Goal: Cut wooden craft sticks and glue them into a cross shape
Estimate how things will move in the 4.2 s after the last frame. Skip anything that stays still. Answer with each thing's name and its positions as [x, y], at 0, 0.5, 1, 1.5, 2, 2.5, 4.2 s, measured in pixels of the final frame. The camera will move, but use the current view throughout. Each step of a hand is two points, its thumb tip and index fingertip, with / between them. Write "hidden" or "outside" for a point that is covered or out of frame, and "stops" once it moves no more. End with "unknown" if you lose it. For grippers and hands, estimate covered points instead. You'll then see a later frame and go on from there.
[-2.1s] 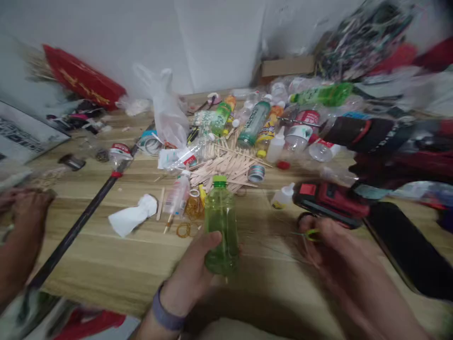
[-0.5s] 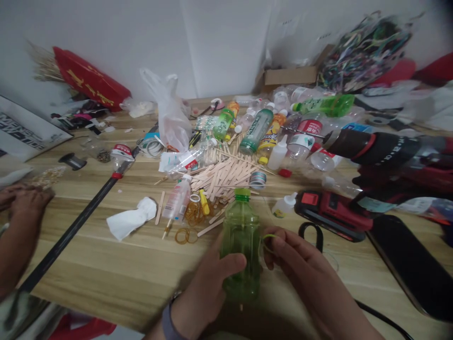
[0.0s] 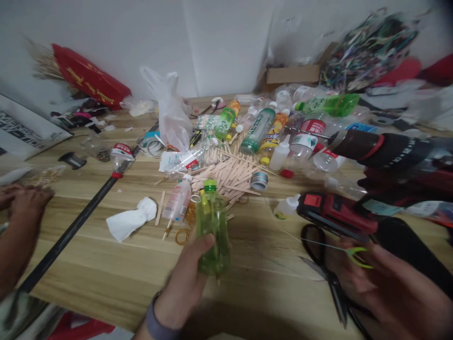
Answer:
green bottle propeller toy with pull ring: [212, 230] [239, 249] [214, 234] [222, 236] [223, 236] [219, 243] [230, 230]
left hand: [214, 233]/[217, 232] [249, 260]/[245, 232] [228, 256]/[212, 218] [239, 256]/[220, 218] [238, 264]/[226, 231] [225, 252]/[228, 245] [231, 237]/[243, 235]
right hand: [360, 242]/[351, 243] [298, 235]/[289, 249] [345, 241]/[333, 249] [299, 231]/[287, 244] [292, 230]/[280, 240] [347, 245]/[337, 246] [266, 258]/[267, 269]

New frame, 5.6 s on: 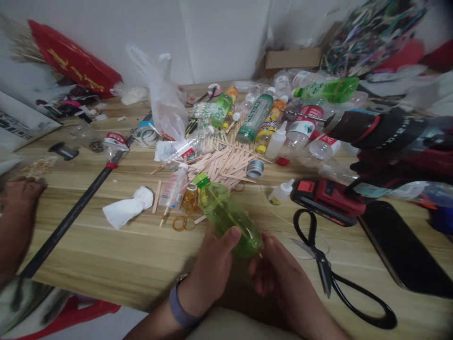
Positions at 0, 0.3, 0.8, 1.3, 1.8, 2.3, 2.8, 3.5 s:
green bottle propeller toy with pull ring: [228, 217] [230, 219] [242, 238] [185, 214] [231, 235] [202, 220] [231, 230] [211, 215]
left hand: [238, 224]/[243, 219] [240, 225]/[244, 215] [244, 239]/[253, 236] [192, 219]/[200, 222] [234, 240]/[238, 232] [203, 221]/[209, 225] [233, 232]/[237, 227] [212, 215]/[217, 221]
right hand: [263, 237]/[253, 238] [259, 238]/[248, 234] [262, 227]/[263, 220] [353, 218]/[352, 255] [262, 231]/[270, 261] [363, 229]/[372, 273] [270, 222]/[275, 253] [385, 212]/[390, 256]

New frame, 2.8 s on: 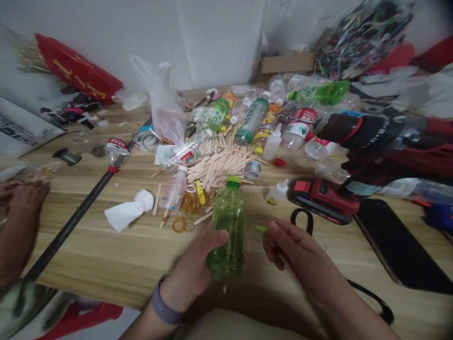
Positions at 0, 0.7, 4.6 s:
green bottle propeller toy with pull ring: [228, 229] [209, 215] [152, 166]
left hand: [229, 230]/[235, 226] [209, 215]/[215, 221] [160, 177]/[146, 163]
right hand: [264, 220]/[271, 251] [374, 209]/[381, 250] [245, 233]/[241, 238]

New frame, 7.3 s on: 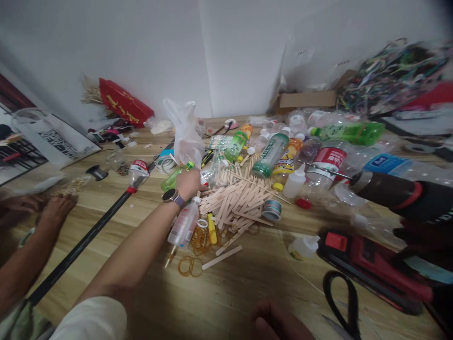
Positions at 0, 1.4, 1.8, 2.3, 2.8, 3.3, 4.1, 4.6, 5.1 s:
pink-label bottle propeller toy with pull ring: [184, 223] [178, 216] [246, 277] [174, 240] [216, 257] [179, 235] [178, 238] [236, 263] [205, 240]
clear bottle toy with red and white label: [210, 176] [200, 178] stops
left hand: [204, 180]/[201, 174] [185, 232]/[177, 213] [269, 333]/[251, 273] [192, 252]/[185, 237] [234, 283]/[225, 252] [188, 241]/[187, 233] [197, 249]/[195, 240] [252, 292]/[244, 265] [217, 251]/[214, 238]

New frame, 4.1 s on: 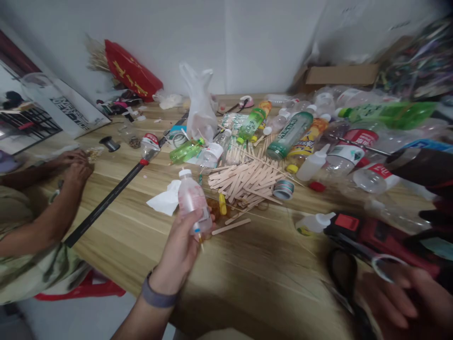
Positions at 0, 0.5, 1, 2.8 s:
pink-label bottle propeller toy with pull ring: [194, 204] [250, 228] [220, 207] [221, 203]
left hand: [213, 214]/[209, 208] [266, 251]/[257, 231] [232, 217]/[227, 207] [231, 213]/[227, 203]
right hand: [383, 257]/[391, 295] [291, 240]/[280, 254] [350, 244]/[342, 268] [314, 238]/[308, 252]

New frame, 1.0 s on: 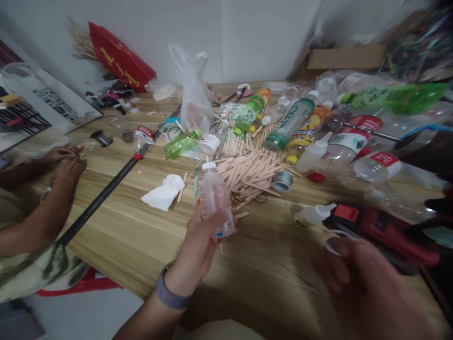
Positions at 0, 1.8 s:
right hand: [352, 236]/[343, 261] [315, 231]/[308, 246]

